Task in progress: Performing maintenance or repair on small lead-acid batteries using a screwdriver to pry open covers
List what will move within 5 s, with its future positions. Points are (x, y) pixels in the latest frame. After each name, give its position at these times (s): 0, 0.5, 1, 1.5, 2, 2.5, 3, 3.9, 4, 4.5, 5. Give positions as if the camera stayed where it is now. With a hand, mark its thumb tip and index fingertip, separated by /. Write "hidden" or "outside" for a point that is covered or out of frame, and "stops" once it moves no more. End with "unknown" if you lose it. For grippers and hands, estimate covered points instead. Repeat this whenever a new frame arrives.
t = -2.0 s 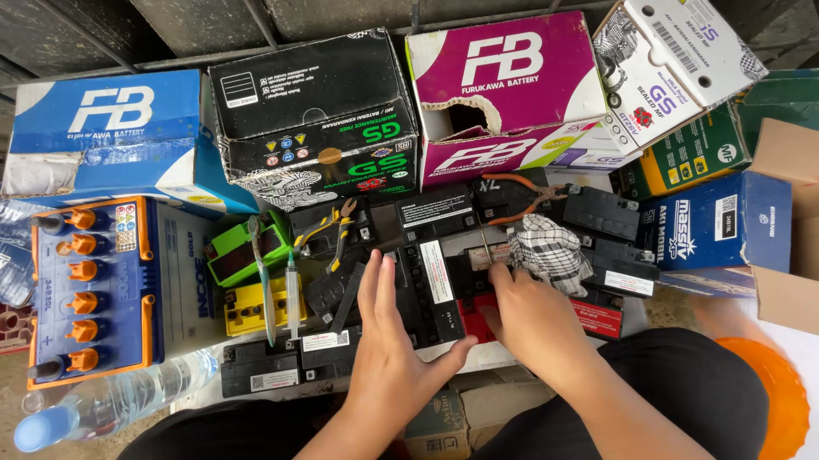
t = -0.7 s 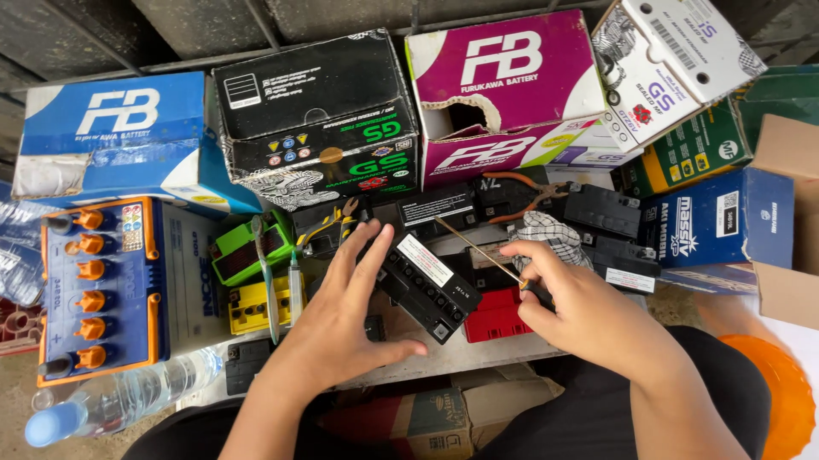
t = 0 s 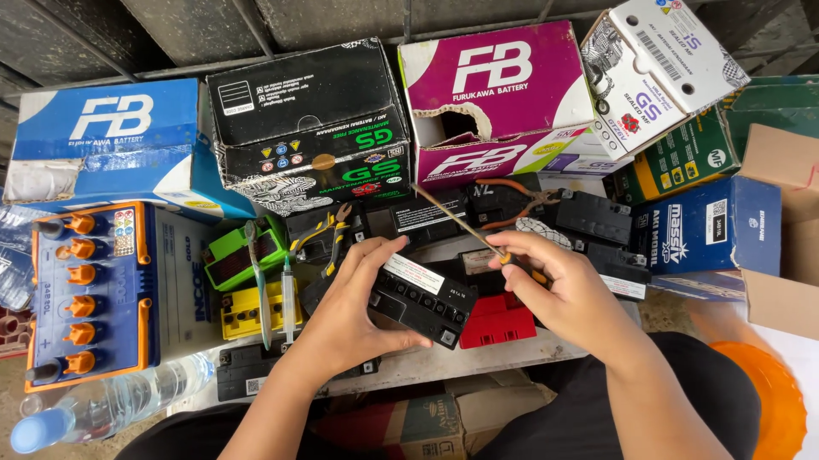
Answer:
screwdriver with black and orange handle: (493, 248) (499, 228) (522, 206) (558, 222) (490, 283) (485, 299) (486, 293) (482, 321) (485, 302) (499, 300) (500, 302)
left hand: (428, 347)/(406, 241) (453, 334)/(395, 263) (424, 333)/(399, 262) (424, 343)/(396, 251) (422, 343)/(393, 250) (422, 340)/(392, 249) (422, 336)/(391, 254) (424, 335)/(393, 252) (424, 335)/(393, 252) (424, 334)/(394, 251) (410, 352)/(388, 238)
right hand: (508, 272)/(489, 239) (513, 260)/(500, 222) (537, 249)/(555, 206) (595, 214)/(659, 155) (522, 294)/(562, 219) (512, 320)/(561, 268) (515, 304)/(565, 274) (523, 336)/(576, 328) (529, 307)/(586, 283) (540, 310)/(604, 281) (541, 312)/(600, 286)

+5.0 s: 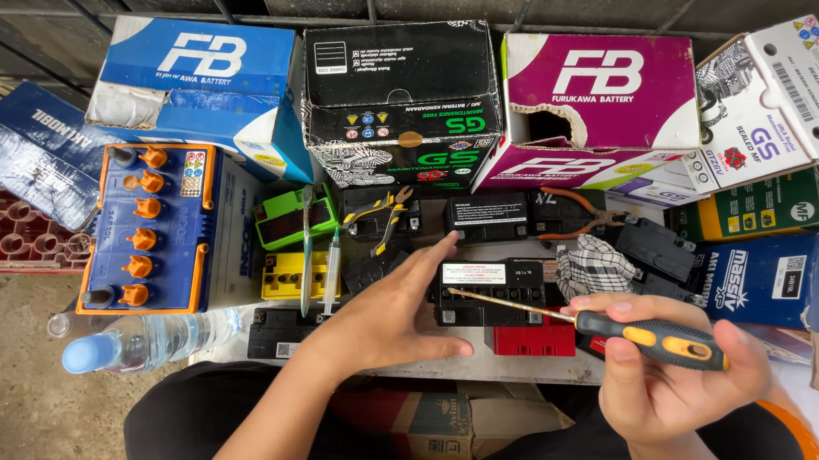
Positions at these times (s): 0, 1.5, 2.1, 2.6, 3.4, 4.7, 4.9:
screwdriver with black and orange handle: (589, 323) (586, 306) (588, 299) (592, 304) (591, 304) (629, 321) (626, 333)
left hand: (465, 352)/(456, 234) (435, 291)/(438, 293) (360, 281)/(363, 271) (361, 285)/(367, 275) (360, 287)/(369, 272) (471, 334)/(462, 285) (472, 332)/(467, 292)
right hand: (628, 342)/(723, 331) (631, 314)/(705, 294) (631, 303)/(703, 283) (639, 308)/(709, 292) (637, 306)/(705, 288) (666, 331)/(791, 312) (662, 350)/(815, 343)

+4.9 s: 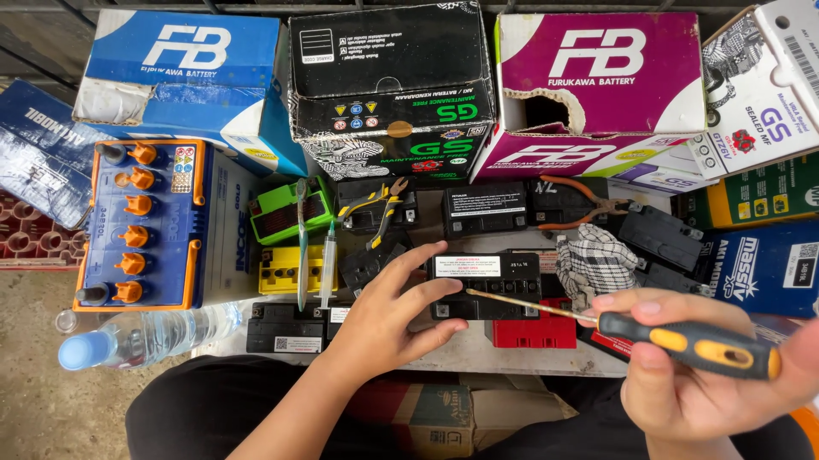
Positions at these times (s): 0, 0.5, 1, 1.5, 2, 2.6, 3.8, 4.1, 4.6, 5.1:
screwdriver with black and orange handle: (618, 326) (582, 379) (574, 384) (569, 387) (586, 377) (573, 389) (565, 392) (571, 391) (577, 383) (572, 383)
left hand: (462, 325)/(455, 284) (461, 325)/(458, 287) (458, 326)/(444, 278) (457, 332)/(435, 272) (458, 327)/(454, 287) (458, 326)/(454, 290) (459, 329)/(457, 292) (460, 330)/(452, 291) (460, 331)/(458, 294) (460, 329)/(459, 294)
right hand: (657, 343)/(817, 337) (591, 406)/(612, 381) (584, 422)/(606, 390) (575, 428)/(605, 401) (606, 387)/(621, 377) (577, 417)/(609, 387) (576, 437)/(577, 393) (614, 439)/(623, 448) (596, 446)/(610, 410) (611, 433)/(583, 377)

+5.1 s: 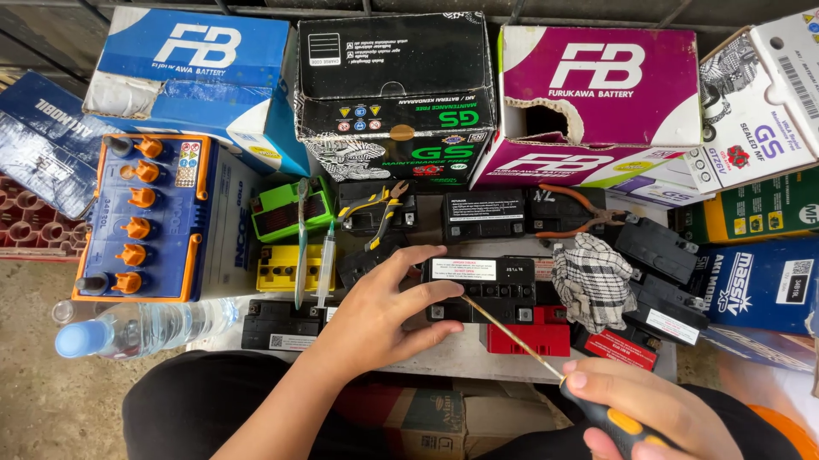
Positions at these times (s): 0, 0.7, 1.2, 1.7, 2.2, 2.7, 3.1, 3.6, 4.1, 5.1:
screwdriver with black and orange handle: (566, 382) (559, 398) (570, 394) (573, 390) (586, 364) (579, 307) (591, 312) (576, 309) (575, 309) (597, 262)
left hand: (458, 325)/(457, 290) (458, 327)/(456, 288) (458, 327)/(450, 284) (457, 327)/(448, 281) (456, 327)/(449, 281) (455, 328)/(446, 275) (455, 328)/(445, 275) (456, 327)/(446, 280) (456, 328)/(447, 288) (456, 325)/(453, 289)
right hand: (603, 433)/(577, 376) outside/(567, 433) (586, 429)/(569, 402) (597, 419)/(574, 381) (597, 399)/(641, 343) (603, 325)/(710, 248) (615, 335)/(712, 275) (595, 327)/(677, 292) (603, 333)/(740, 280) (645, 266)/(725, 203)

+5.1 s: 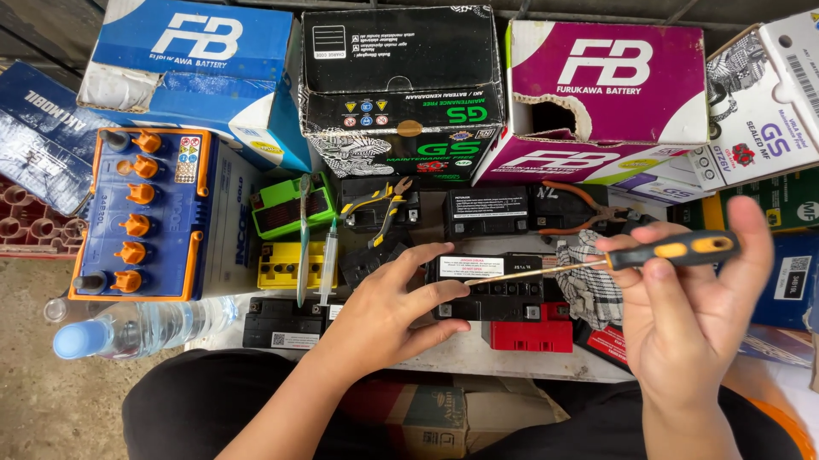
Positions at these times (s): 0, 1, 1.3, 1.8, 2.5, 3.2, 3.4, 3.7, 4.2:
screwdriver with black and orange handle: (607, 262) (620, 287) (620, 311) (615, 285) (617, 295) (607, 276) stops
right hand: (656, 266)/(737, 204) (671, 297)/(771, 247) (664, 324)/(770, 295) (665, 288)/(742, 252) (662, 301)/(752, 268) (652, 279)/(725, 241) stops

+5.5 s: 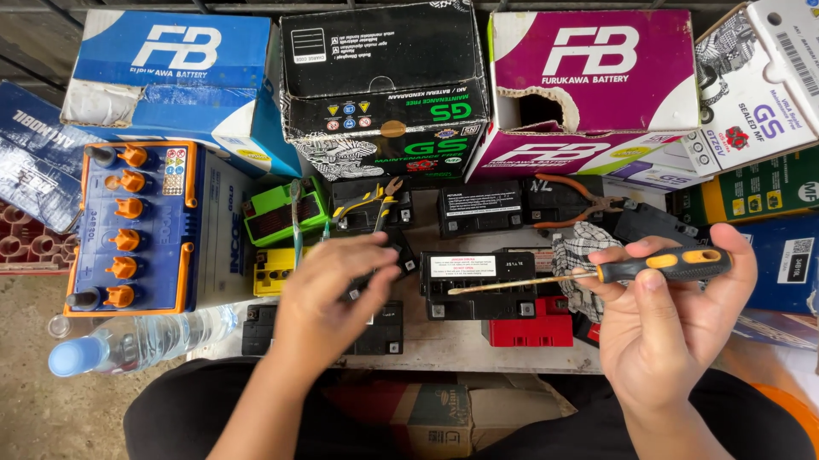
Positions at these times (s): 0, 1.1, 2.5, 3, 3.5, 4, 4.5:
screwdriver with black and orange handle: (595, 273) (593, 270) (594, 272) (593, 271) (599, 269) (607, 266) (622, 277)
left hand: (394, 274)/(391, 261) (358, 278)/(362, 263) (343, 281)/(348, 265) (347, 282)/(356, 267) (344, 282)/(365, 260) (360, 254)/(367, 236) (470, 335)/(453, 262)
right hand: (649, 276)/(716, 230) (643, 271)/(707, 228) (642, 271)/(707, 230) (641, 272)/(706, 230) (650, 269)/(713, 229) (661, 265)/(728, 228) (679, 279)/(755, 245)

